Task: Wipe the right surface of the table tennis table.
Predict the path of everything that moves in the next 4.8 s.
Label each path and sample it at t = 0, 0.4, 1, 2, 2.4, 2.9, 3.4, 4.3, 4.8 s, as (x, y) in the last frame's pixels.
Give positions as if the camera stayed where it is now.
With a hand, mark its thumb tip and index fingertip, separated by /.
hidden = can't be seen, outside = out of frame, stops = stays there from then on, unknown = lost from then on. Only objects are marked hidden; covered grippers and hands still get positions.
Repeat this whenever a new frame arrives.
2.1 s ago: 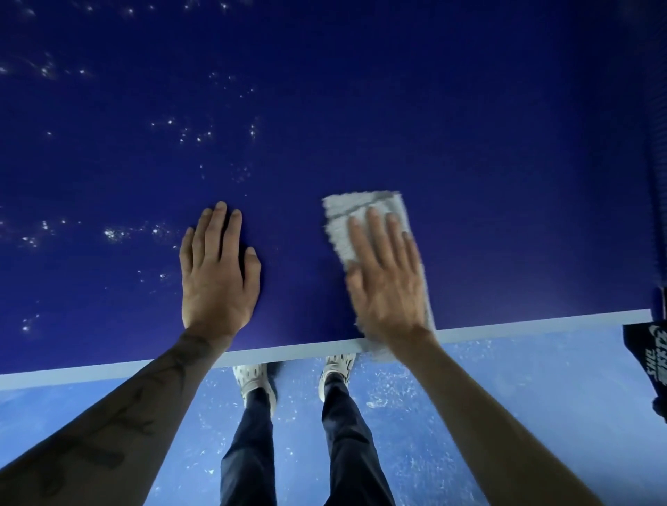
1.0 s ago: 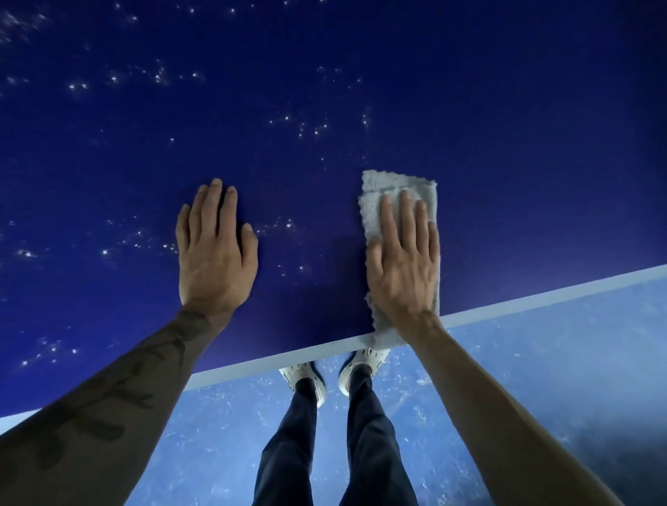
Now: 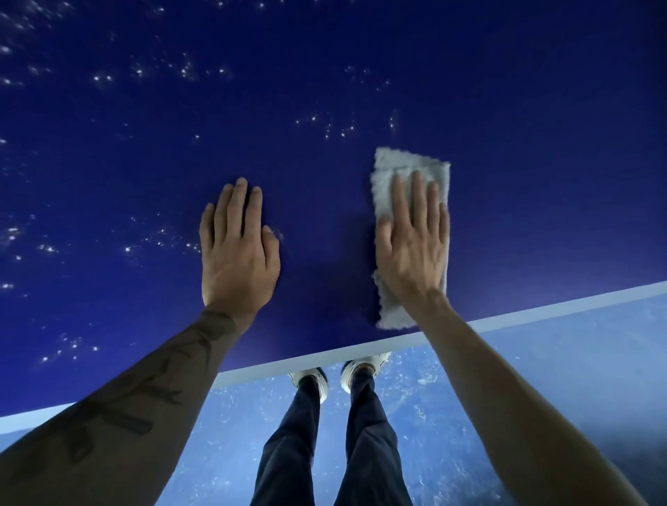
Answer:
light grey cleaning cloth: (411, 238) (371, 260) (407, 213) (404, 158) (342, 149) (340, 131) (336, 133) (341, 59) (351, 23)
left hand: (259, 224)/(246, 189) (259, 224)/(246, 188) (260, 225)/(247, 188) (264, 123)/(243, 91) (260, 123)/(242, 89) (261, 123)/(241, 88) (260, 123)/(240, 89) (259, 126)/(241, 92) (239, 40)/(216, 5)
right hand: (390, 215)/(406, 175) (347, 243)/(354, 197) (386, 192)/(396, 150) (381, 137)/(386, 96) (317, 134)/(312, 88) (315, 118)/(311, 71) (311, 120)/(307, 73) (315, 30)/outside outside

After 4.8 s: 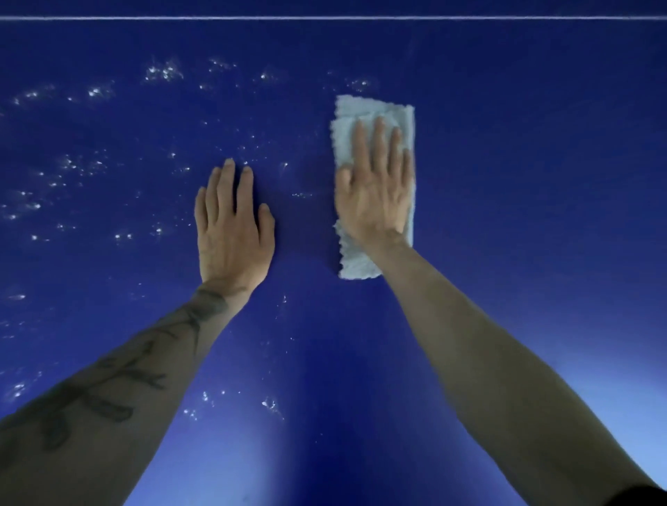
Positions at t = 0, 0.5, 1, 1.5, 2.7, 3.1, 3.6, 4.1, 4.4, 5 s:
light grey cleaning cloth: (373, 188) (372, 153) (371, 126) (386, 87) (320, 184) (280, 130) (252, 92) (229, 101) (285, 122) (280, 142)
left hand: (256, 205)/(237, 170) (252, 203)/(235, 167) (252, 202)/(234, 167) (254, 202)/(236, 167) (251, 204)/(234, 167) (168, 204)/(149, 170) stops
right hand: (351, 163)/(369, 121) (346, 128)/(366, 86) (344, 100)/(364, 59) (361, 57)/(383, 19) (293, 165)/(296, 120) (248, 103)/(266, 59) (218, 67)/(235, 23) (192, 77)/(203, 33) (253, 102)/(258, 58) (249, 118)/(265, 75)

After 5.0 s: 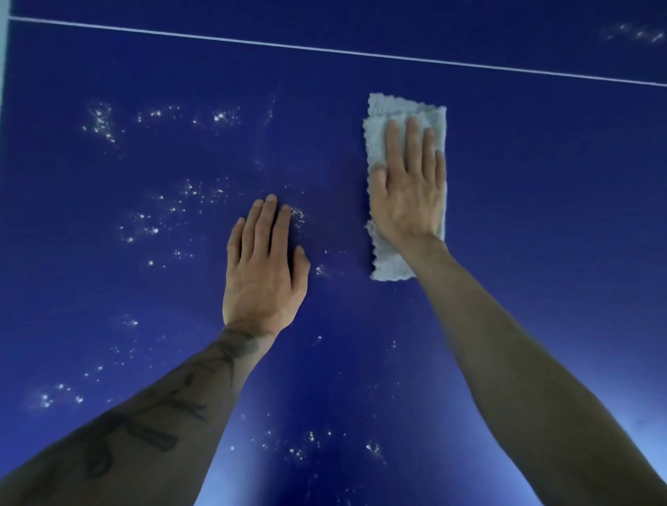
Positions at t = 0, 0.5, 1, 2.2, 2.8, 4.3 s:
light grey cleaning cloth: (405, 188) (410, 219) (409, 248) (335, 308) (335, 360) (322, 421)
left hand: (291, 245)/(275, 207) (290, 245)/(268, 203) (251, 302)/(229, 265) (248, 302)/(231, 264) (249, 305)/(234, 267) (250, 398)/(232, 355)
right hand: (382, 162)/(400, 121) (388, 194)/(407, 150) (387, 223)/(411, 180) (310, 286)/(324, 239) (307, 344)/(309, 294) (294, 406)/(297, 356)

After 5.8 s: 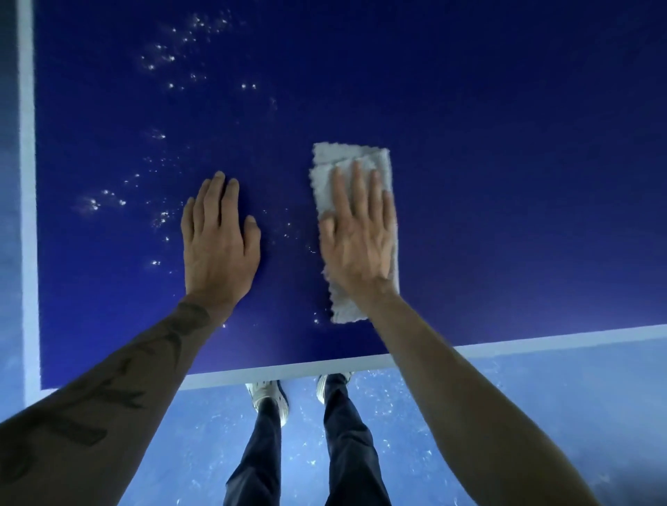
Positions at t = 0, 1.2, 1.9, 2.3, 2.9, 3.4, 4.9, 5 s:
light grey cleaning cloth: (356, 232) (316, 299) (319, 270) (273, 277) (295, 276) (296, 228) (286, 123) (276, 98)
left hand: (243, 217)/(225, 184) (228, 242)/(212, 208) (152, 219)/(133, 185) (143, 218)/(131, 183) (144, 219)/(134, 185) (146, 219)/(134, 184) (117, 111)/(98, 78) (118, 98)/(99, 68)
right hand: (333, 209)/(347, 167) (292, 287)/(298, 242) (297, 244)/(320, 205) (252, 255)/(263, 212) (278, 249)/(301, 212) (276, 203)/(299, 166) (259, 97)/(276, 58) (250, 70)/(271, 31)

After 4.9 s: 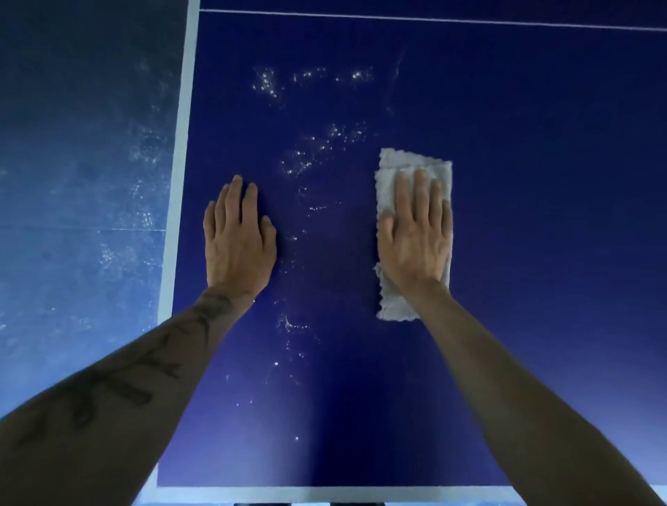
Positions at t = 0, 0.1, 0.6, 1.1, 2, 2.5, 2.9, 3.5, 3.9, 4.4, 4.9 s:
light grey cleaning cloth: (414, 235) (405, 210) (408, 196) (396, 173) (358, 161) (338, 134) (315, 135) (270, 126) (258, 95) (262, 140) (274, 173)
left hand: (258, 215)/(244, 184) (258, 202)/(244, 172) (256, 200)/(242, 169) (255, 199)/(241, 168) (255, 200)/(240, 168) (256, 199)/(241, 168) (253, 198)/(240, 169) (210, 197)/(201, 166) stops
right hand: (392, 210)/(410, 173) (386, 184)/(409, 149) (388, 170)/(412, 136) (375, 149)/(397, 116) (336, 138)/(345, 101) (315, 112)/(322, 76) (292, 110)/(303, 75) (242, 107)/(246, 69) (227, 72)/(235, 35) (234, 121)/(240, 82) (248, 154)/(255, 114)

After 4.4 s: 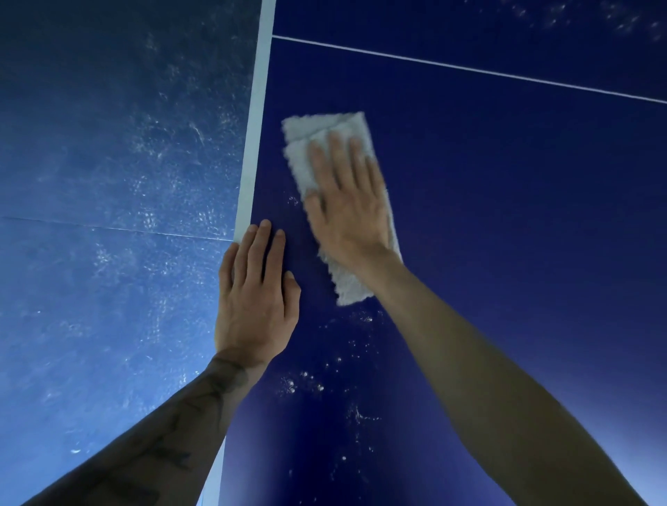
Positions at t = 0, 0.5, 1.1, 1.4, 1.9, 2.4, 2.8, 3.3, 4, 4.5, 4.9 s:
light grey cleaning cloth: (343, 207) (353, 246) (371, 307) (377, 271) (364, 314) (380, 335) (390, 382) (435, 425) (363, 454) (391, 470) (478, 490)
left hand: (280, 269)/(270, 231) (278, 271)/(268, 231) (277, 272)/(268, 233) (274, 276)/(265, 238) (260, 379)/(250, 338) (259, 379)/(249, 338) (259, 380)/(248, 339) (261, 382)/(249, 344) (257, 473)/(246, 425) stops
right hand: (316, 186)/(324, 139) (329, 225)/(339, 178) (349, 288)/(349, 242) (354, 248)/(373, 203) (340, 290)/(361, 245) (356, 308)/(381, 266) (369, 356)/(384, 310) (414, 398)/(434, 353) (339, 434)/(353, 380) (366, 448)/(381, 397) (459, 461)/(483, 416)

